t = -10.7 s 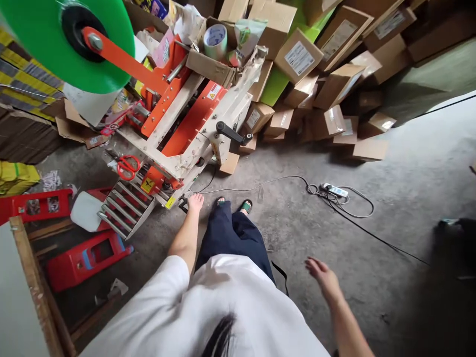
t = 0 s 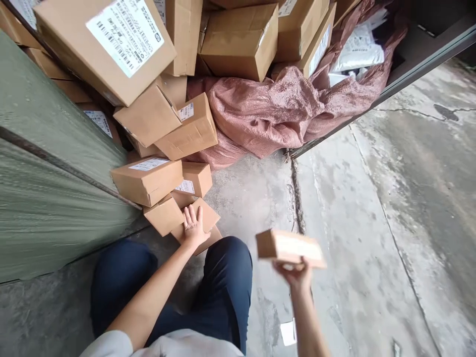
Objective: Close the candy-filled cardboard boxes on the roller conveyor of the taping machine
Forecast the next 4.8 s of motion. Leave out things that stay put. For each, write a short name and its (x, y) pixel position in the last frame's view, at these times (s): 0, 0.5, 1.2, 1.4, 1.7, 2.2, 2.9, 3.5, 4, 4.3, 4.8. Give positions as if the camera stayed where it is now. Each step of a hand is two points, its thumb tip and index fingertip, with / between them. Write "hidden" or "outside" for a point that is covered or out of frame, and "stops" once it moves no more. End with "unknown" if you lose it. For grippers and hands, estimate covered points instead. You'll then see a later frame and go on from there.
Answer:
flat brown cardboard box: (198, 218) (198, 218) (202, 223) (210, 226) hidden hidden hidden hidden hidden hidden hidden
long cardboard box with small label: (190, 129) (190, 129) (190, 129) (190, 129) (190, 129) (190, 129) (196, 153) hidden hidden hidden hidden
taped cardboard box with shipping label: (147, 178) (147, 178) (147, 178) (147, 178) (147, 178) (147, 178) (147, 178) (147, 178) (147, 178) (136, 170) (118, 36)
left hand: (209, 232)/(199, 207) (212, 234)/(200, 207) (134, 203)/(117, 194) (118, 187)/(131, 185) (122, 187)/(135, 187) (124, 188)/(136, 187) (127, 193)/(132, 201) (128, 185)/(135, 185) stops
right hand: (283, 248)/(282, 237) (216, 198)/(224, 179) (214, 243)/(187, 220) (229, 244)/(201, 214) unknown

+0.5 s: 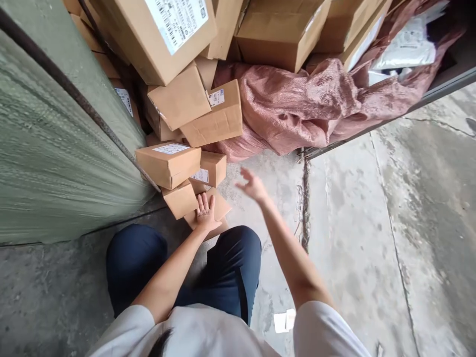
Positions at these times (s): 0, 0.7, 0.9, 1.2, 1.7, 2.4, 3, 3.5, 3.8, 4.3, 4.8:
flat brown cardboard box: (210, 208) (213, 210) (224, 213) hidden hidden hidden hidden hidden hidden hidden hidden
long cardboard box with small label: (214, 114) (214, 114) (214, 114) (214, 114) (214, 114) (218, 140) hidden hidden hidden hidden hidden
taped cardboard box with shipping label: (170, 163) (170, 163) (170, 163) (170, 163) (170, 163) (170, 163) (170, 163) (170, 163) (159, 150) outside hidden
left hand: (221, 222)/(212, 195) (158, 182)/(142, 171) (143, 165)/(154, 164) (146, 165)/(156, 167) (147, 167)/(157, 167) (148, 172)/(152, 180) (151, 164)/(156, 165) stops
right hand: (232, 187)/(240, 170) (223, 230)/(199, 206) (240, 232)/(215, 201) unknown

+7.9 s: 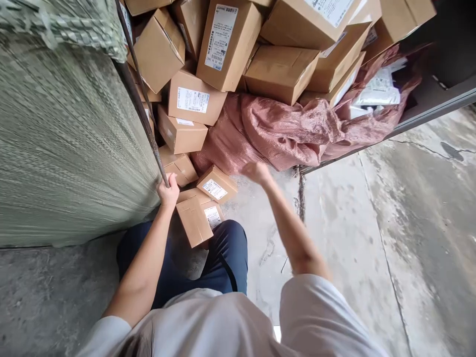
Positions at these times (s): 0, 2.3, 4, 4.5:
right hand: (241, 168)/(244, 170) (209, 181)/(214, 160) (223, 179)/(231, 157) (198, 233)/(216, 211)

